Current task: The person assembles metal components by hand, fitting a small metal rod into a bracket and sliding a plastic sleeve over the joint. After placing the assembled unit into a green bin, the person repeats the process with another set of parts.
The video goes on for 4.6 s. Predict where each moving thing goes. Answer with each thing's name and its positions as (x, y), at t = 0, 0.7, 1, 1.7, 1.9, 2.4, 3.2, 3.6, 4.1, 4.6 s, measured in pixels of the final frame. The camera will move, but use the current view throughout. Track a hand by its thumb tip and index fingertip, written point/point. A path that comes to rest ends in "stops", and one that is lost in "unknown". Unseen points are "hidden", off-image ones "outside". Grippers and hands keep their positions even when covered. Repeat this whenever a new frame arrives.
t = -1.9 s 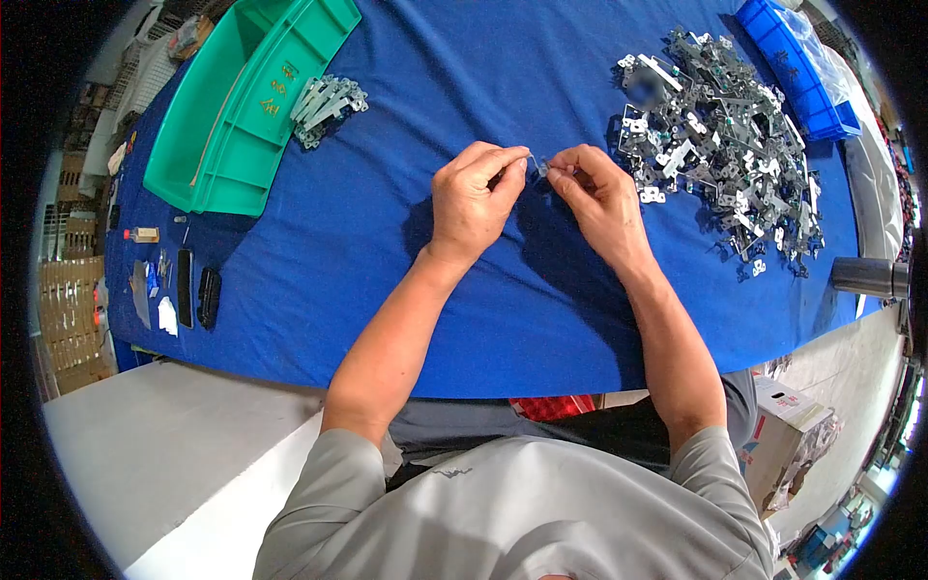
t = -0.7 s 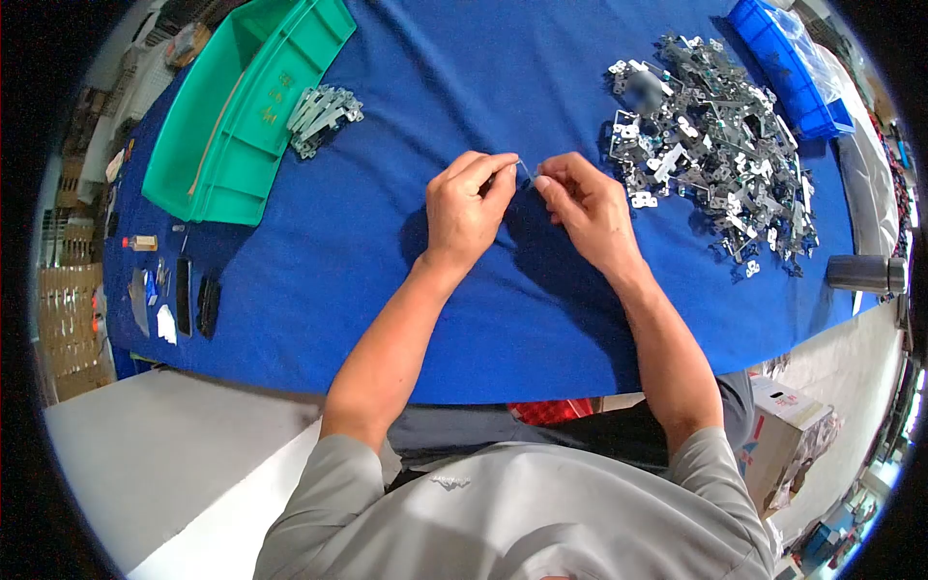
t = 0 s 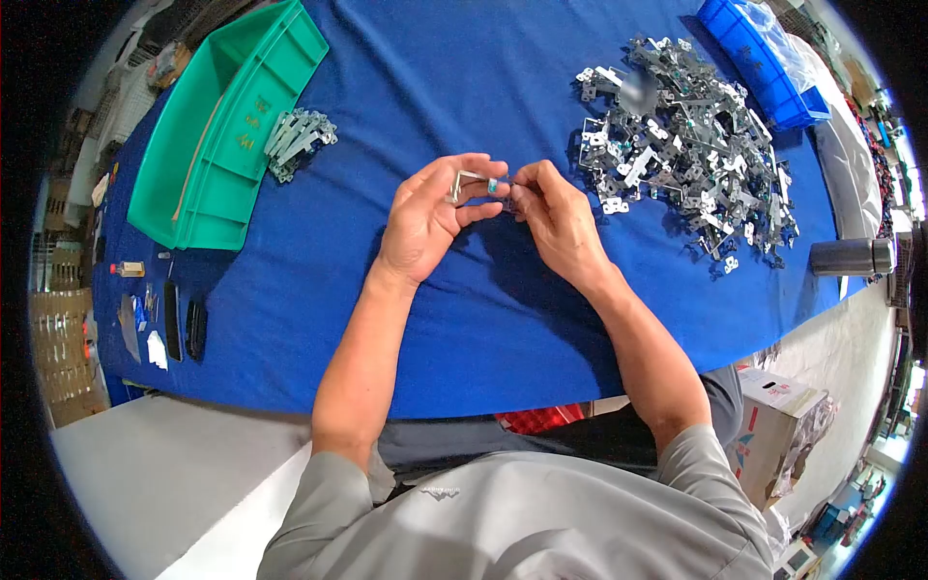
bent metal bracket: (480, 180) (461, 175) (474, 178) (495, 185) (501, 190) (494, 187) (495, 183) (508, 199) (482, 173) (495, 183)
small metal rod: (506, 185) (508, 179) (508, 181) (512, 185) (512, 181) (533, 163) (513, 184) stops
left hand: (455, 169)/(483, 151) (458, 165)/(465, 150) (468, 174)/(476, 163) (486, 187)/(485, 172) (492, 190)/(491, 176) (481, 185)/(486, 174) (484, 183)/(486, 168) (495, 195)/(500, 180) (467, 172)/(473, 166) (483, 181)/(485, 167)
right hand: (517, 190)/(520, 188) (516, 193)/(516, 192) (512, 193)/(515, 194) (516, 196)/(519, 195) (521, 184)/(514, 186) (533, 172)/(529, 179) (518, 192)/(515, 193) (519, 184)/(514, 195) (511, 193)/(511, 196) (516, 195)/(519, 198)

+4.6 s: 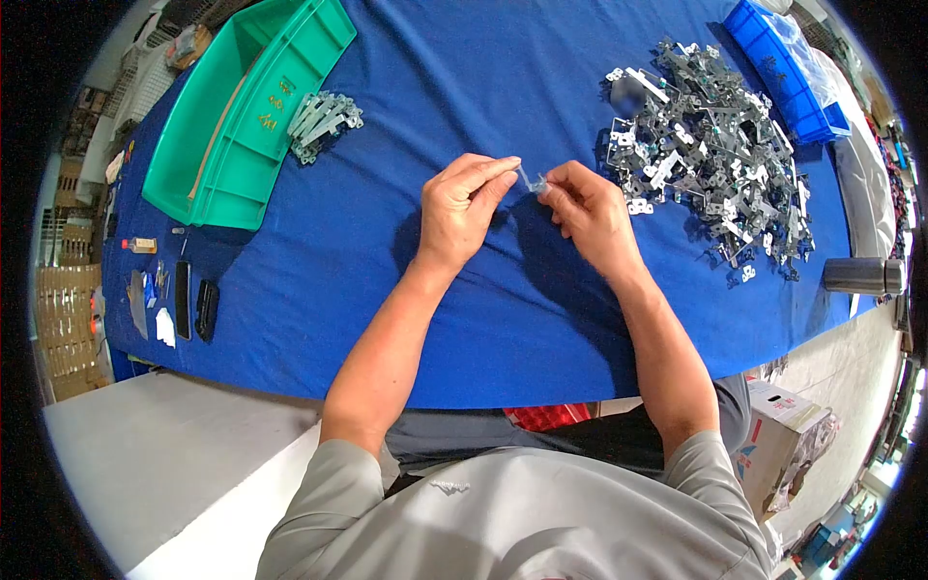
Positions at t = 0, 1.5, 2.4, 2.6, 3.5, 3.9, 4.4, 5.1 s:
small metal rod: (541, 180) (540, 174) (541, 178) (540, 179) (572, 159) (538, 177) stops
right hand: (544, 189)/(545, 193) (549, 177)/(537, 178) (543, 187)/(541, 189) (545, 187)/(540, 188) (570, 161)/(562, 172) (540, 185)/(538, 191) (547, 180)/(539, 183) (548, 178)/(544, 187)

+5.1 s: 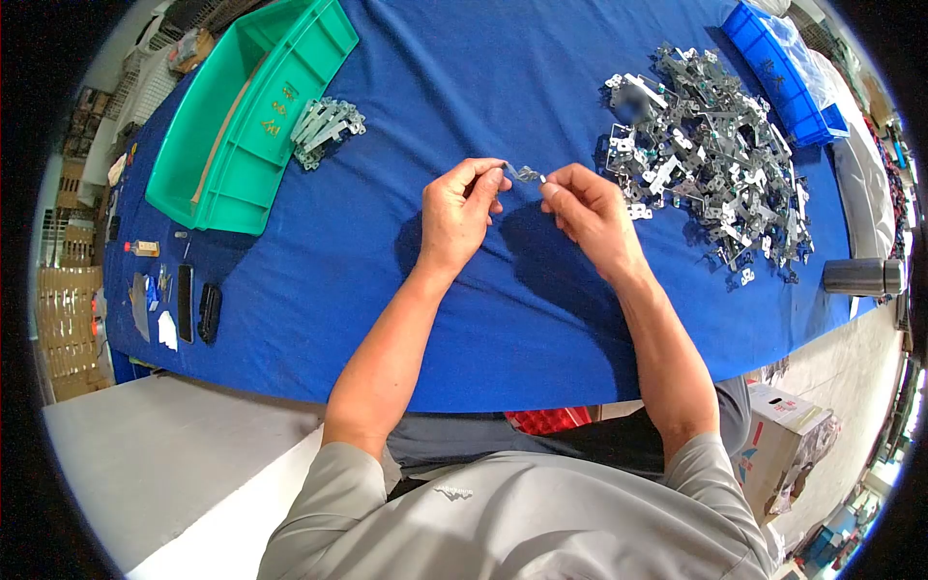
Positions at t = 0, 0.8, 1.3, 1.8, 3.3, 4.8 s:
bent metal bracket: (513, 171) (534, 193) (508, 166) (514, 173) stops
left hand: (498, 172)/(506, 165) (519, 188)/(525, 175) (494, 167)/(500, 162) (500, 173)/(506, 165) stops

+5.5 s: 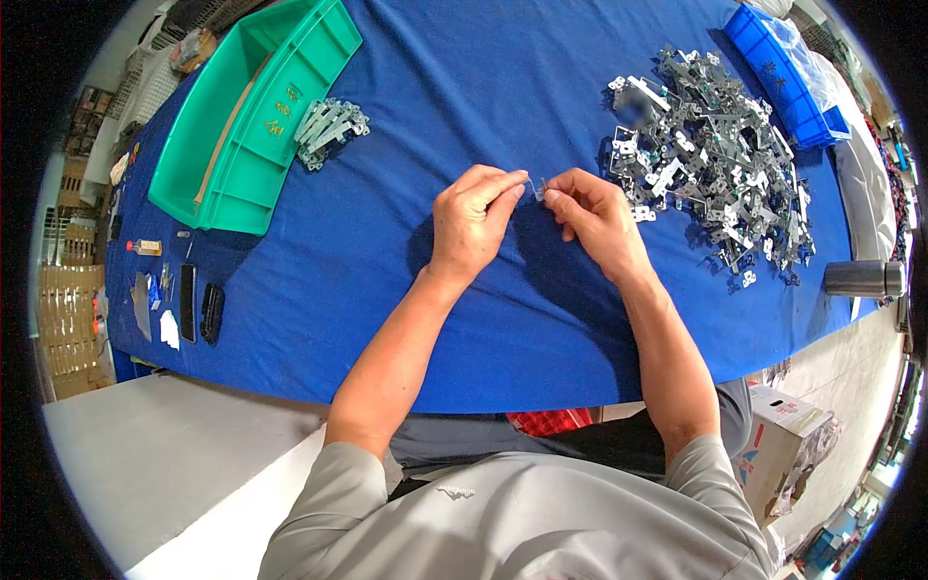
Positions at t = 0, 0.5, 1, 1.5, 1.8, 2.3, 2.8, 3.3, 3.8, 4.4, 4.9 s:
bent metal bracket: (532, 187) (518, 174) (525, 179) (538, 193) (516, 173) (524, 180) (538, 193) (517, 175) (525, 178) (535, 190) (520, 177)
small metal rod: (544, 186) (545, 183) (543, 189) (555, 178) (552, 176) (541, 189) (552, 187) (542, 186) (545, 188) (567, 170) (541, 187)
left hand: (517, 187)/(523, 173) (504, 176)/(508, 167) (512, 180)/(514, 167) (521, 190)/(527, 178) (502, 175)/(505, 167) (508, 180)/(510, 168) (521, 191)/(527, 181) (503, 176)/(505, 167) (511, 180)/(513, 168) (516, 186)/(520, 176) (506, 178)/(508, 167)
right hand: (547, 200)/(546, 195) (549, 189)/(545, 194) (549, 198)/(552, 199) (556, 184)/(558, 183) (555, 185)/(550, 191) (544, 198)/(548, 197) (556, 184)/(560, 181) (545, 194)/(543, 198) (549, 198)/(551, 194) (570, 173)/(565, 175) (543, 196)/(539, 199)

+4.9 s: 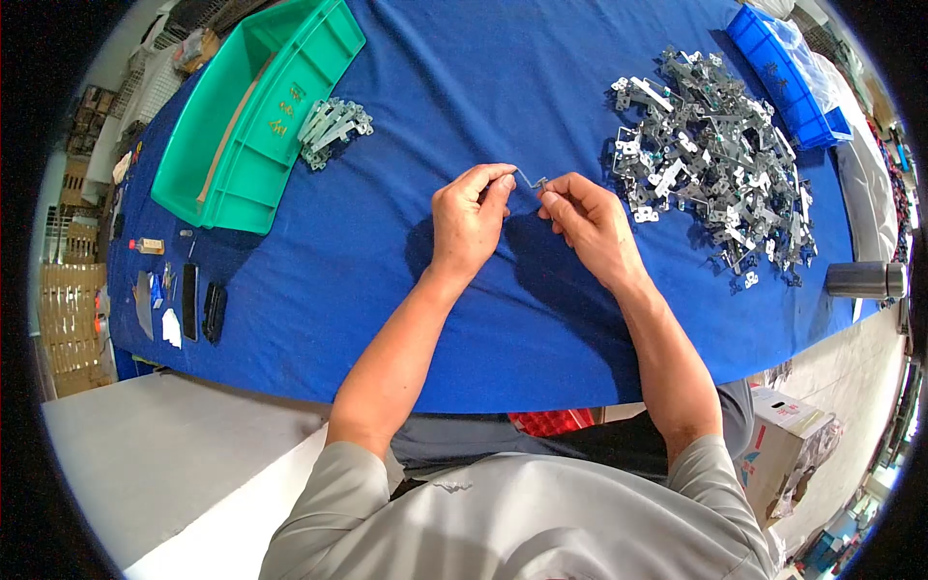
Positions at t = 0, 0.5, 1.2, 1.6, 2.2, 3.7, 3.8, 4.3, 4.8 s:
bent metal bracket: (523, 177) (527, 181) (523, 176) (524, 178) (533, 186) (535, 187) (537, 189) (541, 195) (520, 179)
small metal rod: (544, 187) (545, 187) (546, 186) (545, 188) (545, 190) (544, 191) (547, 192) (580, 162) (543, 188)
left hand: (509, 178)/(511, 167) (514, 181)/(516, 170) (508, 177)/(510, 166) (509, 179)/(513, 170) (518, 185)/(522, 176) (520, 187)/(523, 176) (521, 190)/(525, 179) (523, 190)/(527, 181) (507, 181)/(511, 171)
right hand: (546, 196)/(542, 199) (549, 195)/(554, 195) (549, 192)/(543, 199) (547, 195)/(543, 200) (549, 198)/(552, 193) (547, 200)/(549, 198) (551, 198)/(554, 197) (577, 172)/(573, 178) (550, 195)/(547, 200)

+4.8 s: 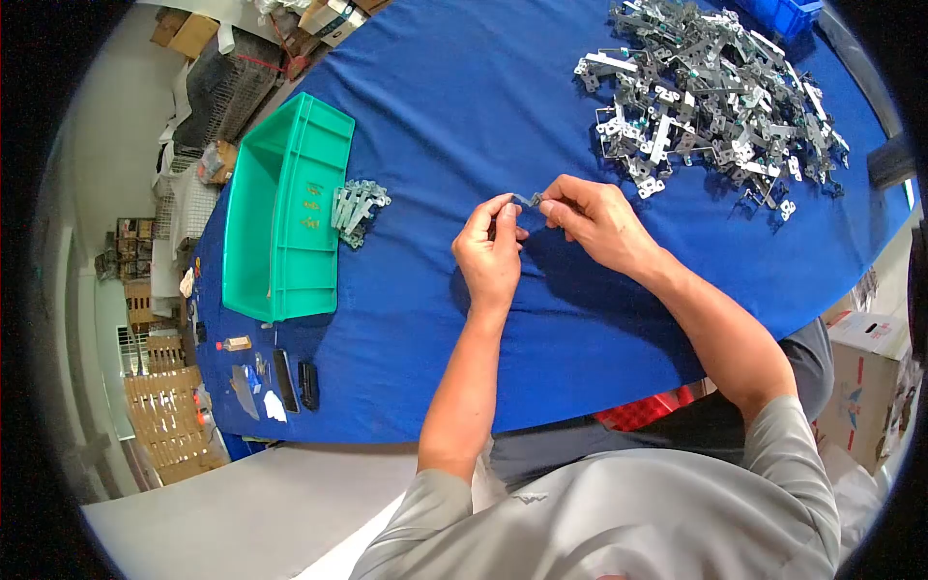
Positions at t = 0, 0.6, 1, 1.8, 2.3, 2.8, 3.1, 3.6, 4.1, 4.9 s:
bent metal bracket: (521, 200) (527, 200) (532, 203) (343, 201) hidden hidden hidden hidden hidden hidden
small metal rod: (539, 202) (543, 205) (542, 202) (551, 186) (529, 236) (530, 235) (530, 235) (531, 234) (531, 218) (541, 200)
bent metal bracket: (661, 138) (661, 138) (661, 138) (661, 138) (661, 138) (662, 127) (663, 126) (570, 105) (491, 199) (515, 199)
left hand: (509, 206)/(511, 195) (512, 205)/(513, 194) (519, 207)/(518, 195) (340, 208)/(333, 195) (523, 144)/(518, 127) (659, 123)/(652, 104) (661, 131)/(658, 106) (570, 101)/(573, 71) (492, 205)/(484, 181) (501, 205)/(510, 195)
right hand: (546, 206)/(549, 211) (550, 208)/(560, 207) (550, 208)/(551, 207) (554, 195)/(564, 195) (540, 244)/(551, 236) (544, 251)/(547, 244) (540, 243)/(545, 235) (545, 244)/(554, 235) (540, 226)/(547, 221) (546, 206)/(549, 206)

